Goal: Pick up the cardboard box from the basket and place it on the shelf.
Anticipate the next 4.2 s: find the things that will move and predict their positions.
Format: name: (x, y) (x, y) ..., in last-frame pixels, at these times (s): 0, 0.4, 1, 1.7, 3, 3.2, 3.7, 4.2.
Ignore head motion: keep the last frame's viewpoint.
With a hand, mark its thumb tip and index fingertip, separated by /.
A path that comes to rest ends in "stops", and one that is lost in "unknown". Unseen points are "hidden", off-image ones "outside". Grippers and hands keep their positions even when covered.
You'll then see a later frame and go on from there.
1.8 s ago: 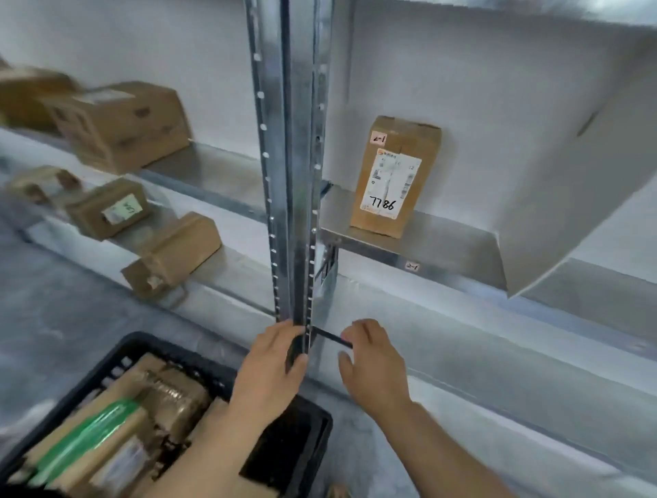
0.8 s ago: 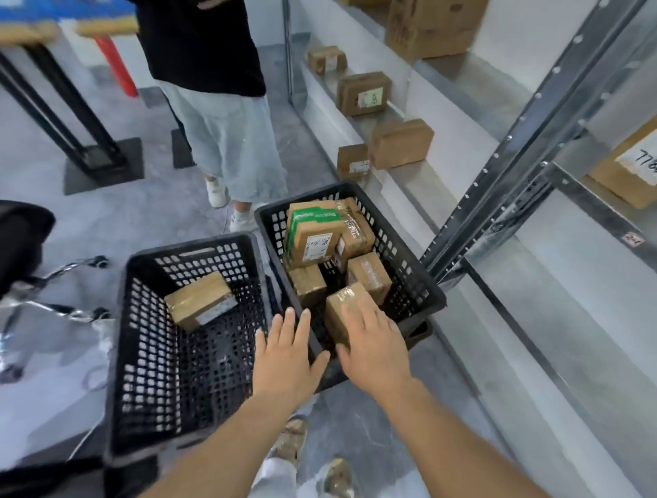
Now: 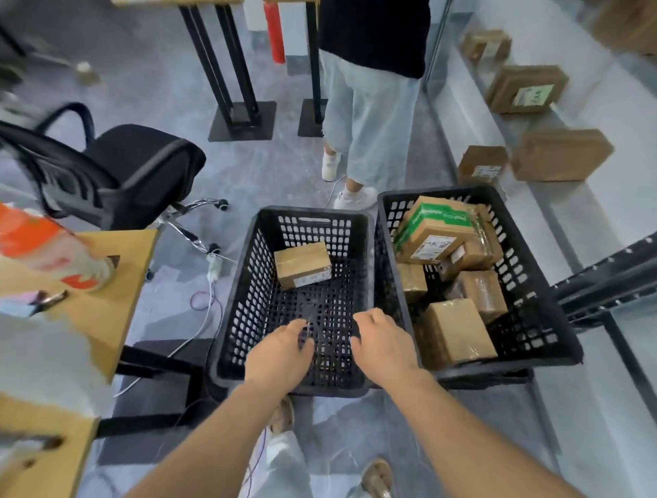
small cardboard box marked 0325: (303, 265) (303, 265) (303, 265) (305, 283) (304, 293) (306, 289) (306, 260) (331, 193)
left hand: (311, 332)/(304, 311) (287, 280)/(281, 264) (290, 278)/(277, 267) (286, 267)/(280, 259) (302, 315)/(290, 290) (296, 313)/(288, 286) (295, 287)/(282, 252) (313, 239)/(297, 181)
right hand: (352, 332)/(354, 314) (335, 287)/(340, 277) (328, 273)/(337, 258) (328, 283)/(331, 281) (318, 308)/(322, 291) (319, 302)/(322, 288) (324, 279)/(325, 247) (362, 238)/(362, 180)

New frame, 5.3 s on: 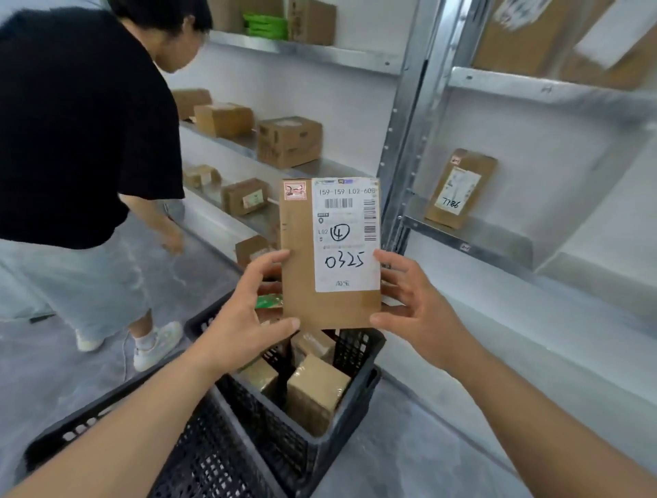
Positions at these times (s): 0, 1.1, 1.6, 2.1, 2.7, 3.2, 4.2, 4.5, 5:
small cardboard box marked 0325: (331, 254) (560, 231) (543, 227) (516, 217) (510, 228) (513, 223) (509, 220) stops
left hand: (301, 322)/(291, 251) (523, 273)/(558, 218) (507, 252)/(527, 206) (485, 239)/(501, 204) (480, 239)/(481, 220) (483, 235)/(488, 208) (470, 284)/(466, 273) (446, 339)/(435, 323) (388, 355)/(368, 325)
right hand: (367, 318)/(374, 254) (594, 293)/(634, 244) (559, 270)/(587, 230) (522, 249)/(538, 223) (514, 254)/(529, 243) (519, 248)/(527, 238) (490, 302)/(489, 296) (471, 346)/(468, 338) (404, 349)/(402, 327)

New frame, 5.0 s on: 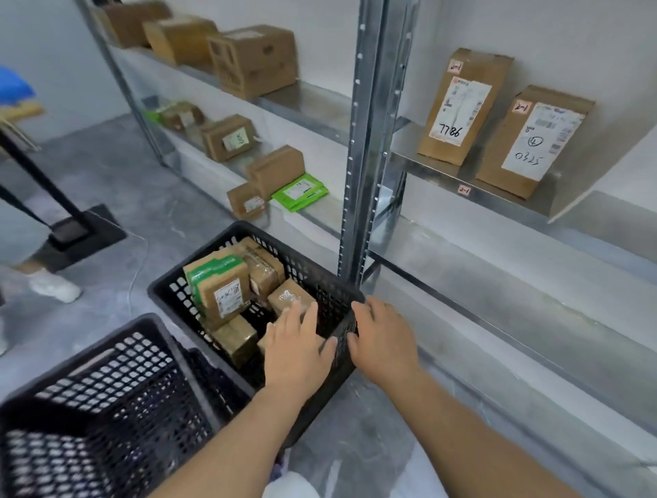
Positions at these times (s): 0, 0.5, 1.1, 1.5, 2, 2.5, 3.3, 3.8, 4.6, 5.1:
cardboard box with green tape: (220, 286) (220, 286) (220, 286) (216, 277) (235, 307) (267, 327) (275, 296) (278, 319) stops
left hand: (331, 334)/(312, 297) (215, 312)/(189, 288) (202, 283)/(179, 276) (194, 268)/(186, 276) (195, 292)/(210, 302) (236, 324)/(233, 334) (225, 281)/(244, 292) (260, 339)/(251, 326) (235, 317)/(231, 330) (228, 312)/(216, 327)
right hand: (349, 328)/(353, 299) (242, 301)/(246, 280) (249, 270)/(247, 259) (229, 265)/(230, 255) (236, 266)/(245, 280) (278, 303)/(280, 306) (283, 246)/(284, 268) (302, 308)/(298, 305) (293, 268)/(304, 279) (290, 291)/(296, 297)

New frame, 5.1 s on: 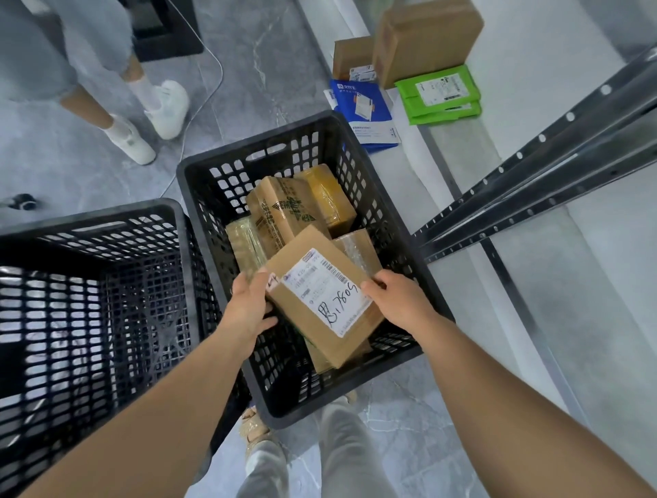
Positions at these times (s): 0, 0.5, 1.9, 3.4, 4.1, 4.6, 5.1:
left hand: (264, 269)/(245, 270) (308, 347)/(282, 278) unknown
right hand: (362, 280)/(365, 285) (360, 328)/(363, 266) unknown

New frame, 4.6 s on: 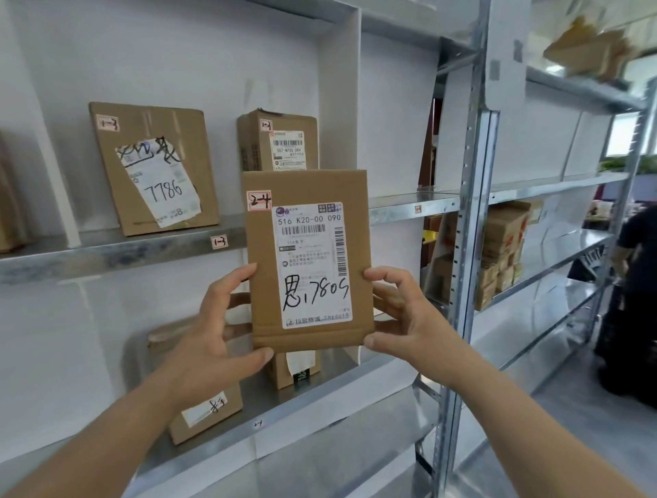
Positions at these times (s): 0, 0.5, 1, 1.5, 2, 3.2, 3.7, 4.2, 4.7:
cardboard box with green tape: (309, 260) (411, 245) (468, 261) (431, 278) (405, 301) (388, 301) (388, 301) (388, 301) hidden
left hand: (276, 357)/(256, 262) (398, 320)/(379, 255) (460, 321)/(453, 269) (421, 330)/(415, 288) (401, 346)/(394, 305) (381, 340)/(360, 322) (484, 453)/(470, 445) outside outside
right hand: (360, 339)/(363, 277) (446, 307)/(449, 260) (493, 308)/(491, 271) (456, 316)/(455, 283) (427, 328)/(426, 313) (409, 328)/(401, 312) (471, 409)/(455, 405) (467, 497)/(435, 480) outside

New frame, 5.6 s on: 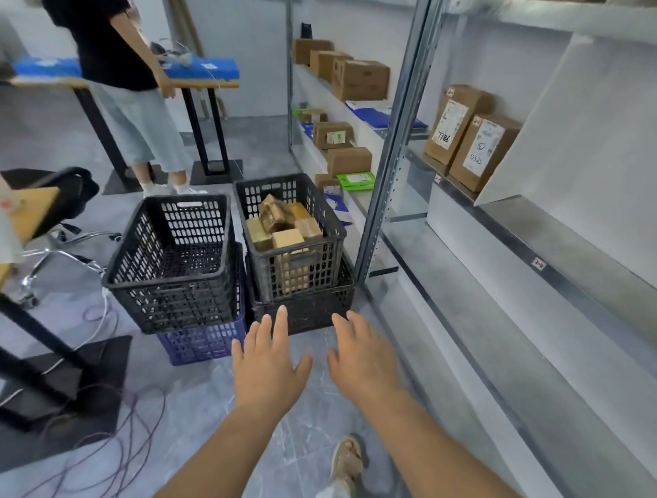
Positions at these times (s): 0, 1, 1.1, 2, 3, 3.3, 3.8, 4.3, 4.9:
plain tan cardboard box with clear tape: (288, 242) (288, 242) (288, 242) (289, 242) (277, 181) (269, 183) (265, 190) (280, 190) (279, 191)
left hand: (309, 345)/(278, 300) (276, 198)/(267, 192) (271, 195)/(263, 190) (279, 228)/(270, 240) (273, 186)/(265, 189) (277, 181)/(257, 200) (266, 191)/(259, 197) (265, 197)/(263, 199) (255, 195)/(242, 198)
right hand: (330, 342)/(334, 305) (300, 199)/(301, 197) (299, 196)/(299, 195) (293, 232)/(297, 235) (291, 189)/(291, 187) (283, 187)/(280, 189) (286, 200)/(292, 200) (293, 194)/(295, 199) (294, 190)/(305, 172)

